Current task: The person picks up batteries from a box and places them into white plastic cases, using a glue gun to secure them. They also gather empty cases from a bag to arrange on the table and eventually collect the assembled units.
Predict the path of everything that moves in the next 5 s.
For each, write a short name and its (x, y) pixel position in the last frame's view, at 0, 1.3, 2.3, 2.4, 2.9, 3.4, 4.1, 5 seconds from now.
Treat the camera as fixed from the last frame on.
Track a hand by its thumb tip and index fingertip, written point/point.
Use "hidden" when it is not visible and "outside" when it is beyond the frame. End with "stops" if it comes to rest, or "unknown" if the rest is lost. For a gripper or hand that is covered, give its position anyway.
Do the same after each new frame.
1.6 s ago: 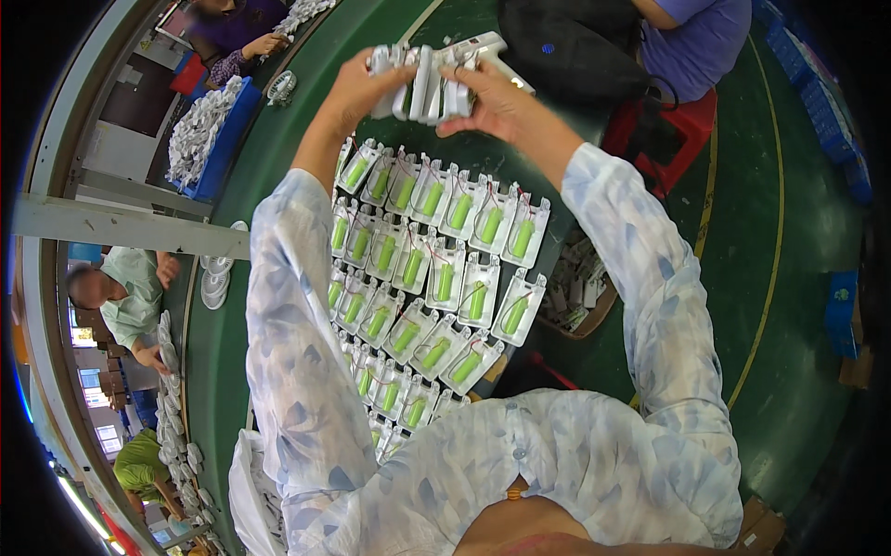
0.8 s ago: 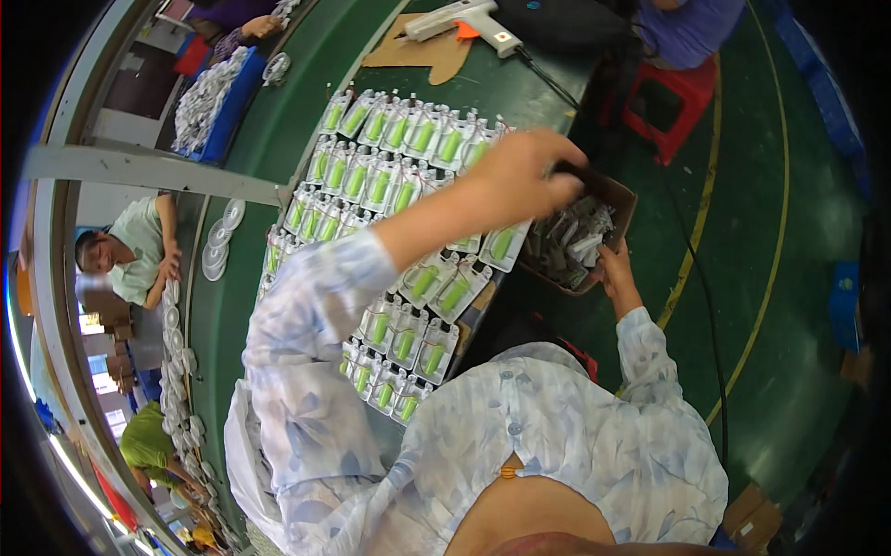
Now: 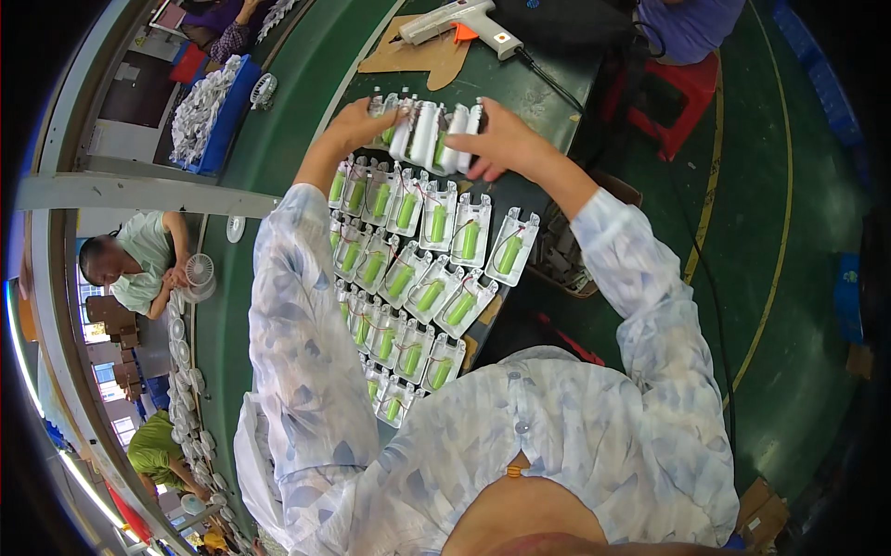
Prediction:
bunch of white cases with green batteries: (418, 214) (400, 204) (591, 245) (588, 247) (594, 240) hidden hidden hidden
bunch of white cases with green batteries: (393, 275) (393, 275) (393, 275) (393, 275) (393, 275) (388, 316) (415, 288) (599, 231)
left hand: (399, 114)/(372, 108) (344, 183)/(294, 146) (594, 234)/(561, 192) (594, 232)/(572, 198) (310, 221)/(276, 200) (353, 214)/(317, 188) (420, 208)/(388, 164) (510, 221)/(504, 190)
right hand: (445, 144)/(478, 104) (552, 262)/(556, 228) (607, 225)/(600, 213) (613, 226)/(607, 219) (548, 284)/(540, 273) (475, 302)/(487, 253) (416, 224)/(446, 187) (606, 214)/(613, 208)

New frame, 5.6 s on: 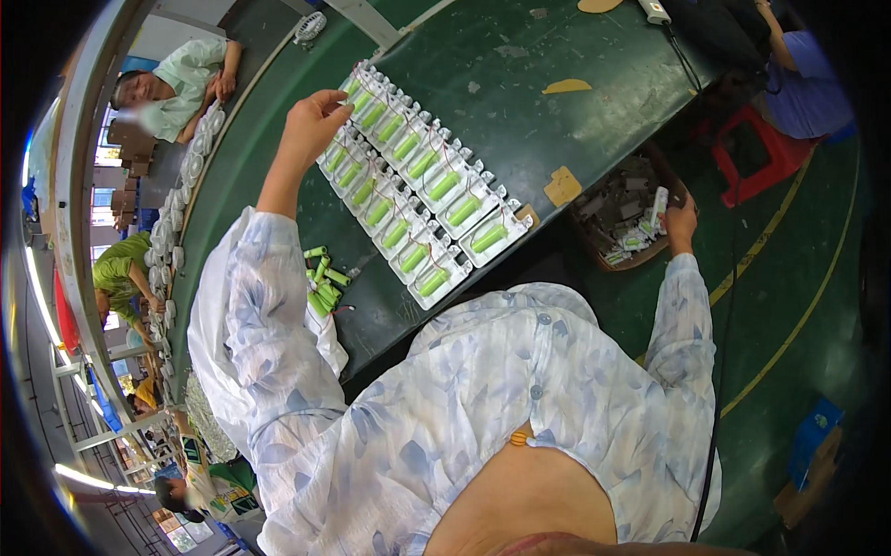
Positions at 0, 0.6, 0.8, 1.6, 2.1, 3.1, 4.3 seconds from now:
bunch of white cases with green batteries: (422, 161) (422, 161) (433, 155) (421, 128) (590, 161) hidden hidden
pair of white cases with green batteries: (338, 161) (338, 161) (338, 161) (338, 161) (338, 161) (338, 161) (330, 122)
pair of white cases with green batteries: (355, 183) (355, 183) (355, 183) (355, 183) (355, 183) (355, 183) (355, 160)
left hand: (348, 107)/(342, 96) (376, 99)/(341, 75) (390, 97)/(357, 73) (429, 85)/(415, 75) (595, 119)/(571, 79) (331, 154)/(332, 137) (328, 121)/(313, 115)
right hand: (671, 204)/(684, 190) (517, 265)/(533, 211) (515, 246)/(540, 202) (426, 115)/(454, 108) (599, 165)/(612, 147) (655, 198)/(650, 193) unknown

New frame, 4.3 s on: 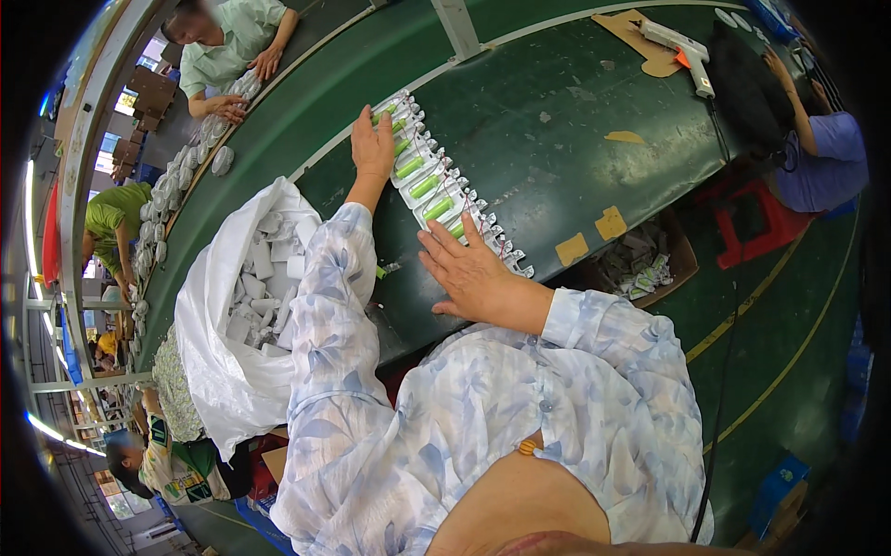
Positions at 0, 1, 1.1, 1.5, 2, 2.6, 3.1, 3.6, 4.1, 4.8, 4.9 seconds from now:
row of five white cases with green batteries: hidden (613, 152) (623, 139) (644, 117) (647, 127) stops
pair of white cases with green batteries: (397, 113) (518, 56) (530, 48) (539, 39) (536, 44) (536, 44) (540, 42) (503, 47) (504, 63) (665, 239) (660, 238)
pair of white cases with green batteries: (414, 157) (559, 98) (572, 86) (581, 69) (605, 58) (605, 58) (599, 59) (583, 59) (607, 113) (668, 277) (667, 270)
left hand: (386, 114)/(368, 105) (517, 58)/(488, 49) (529, 51)/(500, 41) (537, 45)/(512, 33) (525, 75)/(516, 62) (505, 66)/(512, 57) (516, 59)/(521, 54) (490, 69)/(491, 66) (481, 86)/(486, 80) (648, 261)/(647, 263) (645, 263)/(642, 265)

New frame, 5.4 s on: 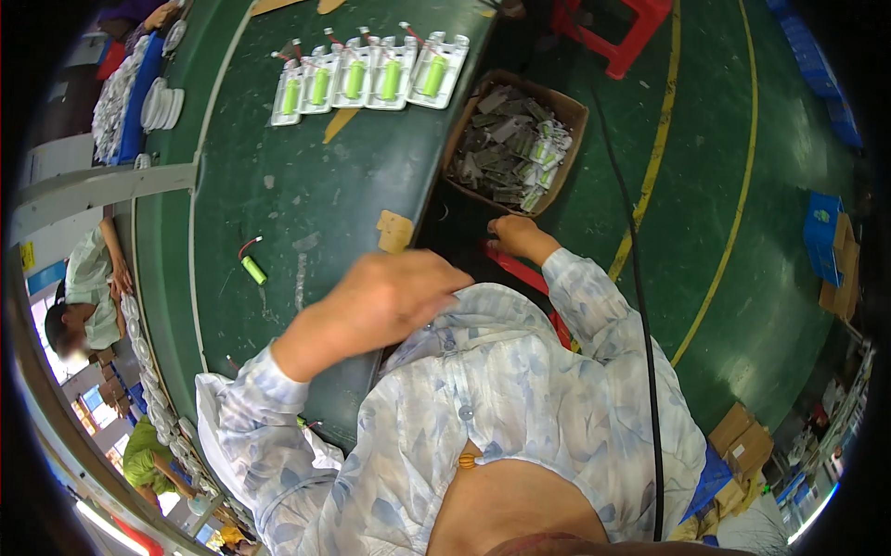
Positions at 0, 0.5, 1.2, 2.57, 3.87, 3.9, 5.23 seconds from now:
left hand: (445, 294)/(457, 276) (245, 109)/(242, 110) (269, 97)/(263, 92) (271, 94)/(266, 97) (233, 105)/(235, 98) (236, 106)/(241, 99) (338, 255)/(331, 249)
right hand: (494, 248)/(495, 234) (418, 267)/(410, 259) (383, 226)/(377, 221) (381, 225)/(375, 214) (381, 227)/(371, 216) (382, 226)/(372, 216) (381, 206)/(376, 200)

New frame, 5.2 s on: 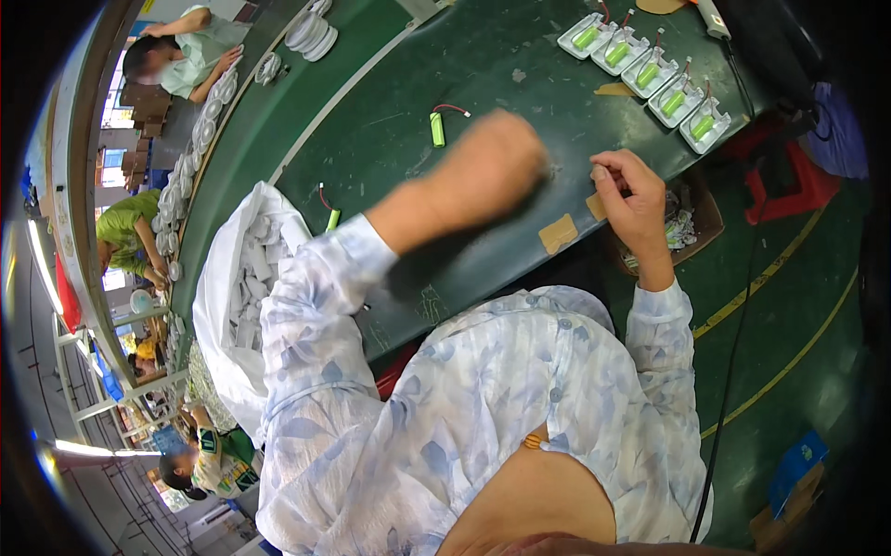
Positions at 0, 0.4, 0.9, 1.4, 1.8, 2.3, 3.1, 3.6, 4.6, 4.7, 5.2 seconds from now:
row of five white cases with green batteries: (647, 75) (647, 75) (648, 75) (648, 53) (655, 43) (664, 40) (656, 42) stops
white woven sack of cases: (242, 292) (242, 292) (242, 292) (242, 292) (242, 292) (242, 292) (261, 334) (272, 311) (240, 290) (253, 282) (264, 284)
left hand: (533, 173)/(536, 164) (584, 329)/(588, 324) (588, 88)/(556, 13) (606, 56)/outside (633, 56)/outside (482, 231)/(479, 180) (272, 417)/(269, 424) (261, 418)/(261, 405) (144, 410)/(144, 393) (154, 394)/(157, 380) (151, 364)/(159, 357)
right hand: (601, 168)/(601, 161) (600, 174)/(596, 168) (656, 131)/(724, 93) (657, 99)/(713, 55) (658, 77)/(697, 40) (671, 61)/(697, 33) (286, 341)/(262, 335) (324, 401)/(292, 373) (201, 259)/(195, 254) (212, 264)/(208, 262) (251, 227)/(243, 217)

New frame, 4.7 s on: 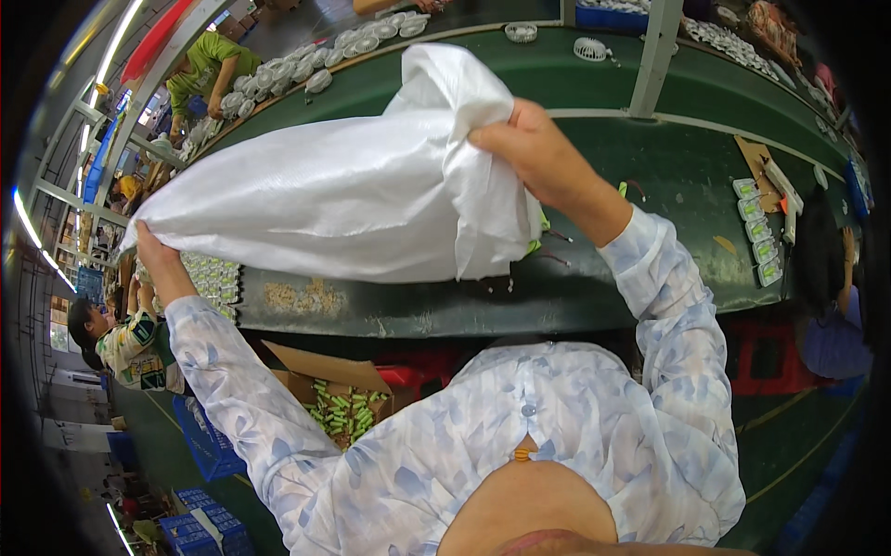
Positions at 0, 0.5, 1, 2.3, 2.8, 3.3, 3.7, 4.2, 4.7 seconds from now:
white woven sack of cases: (369, 192) (376, 202) (314, 215) (302, 221) stops
handful of empty white plastic cases: hidden hidden hidden (445, 207) (445, 207) (382, 215) (387, 218) (408, 209) (481, 197)
left hand: (138, 219)/(149, 209) (163, 186)/(174, 188) (122, 250)/(130, 249) (491, 299)/(468, 238) (508, 291)/(486, 237) (436, 263)/(404, 222) (436, 274)/(385, 233) (439, 275)/(412, 231) (485, 255)/(497, 236)
right hand: (473, 136)/(451, 131) (499, 146)/(481, 132) (387, 196)/(362, 187) (490, 120)/(482, 100) (427, 151)/(415, 141) (368, 178)/(361, 149) (371, 193)/(360, 170) (382, 213)/(372, 200) (473, 205)/(451, 196)

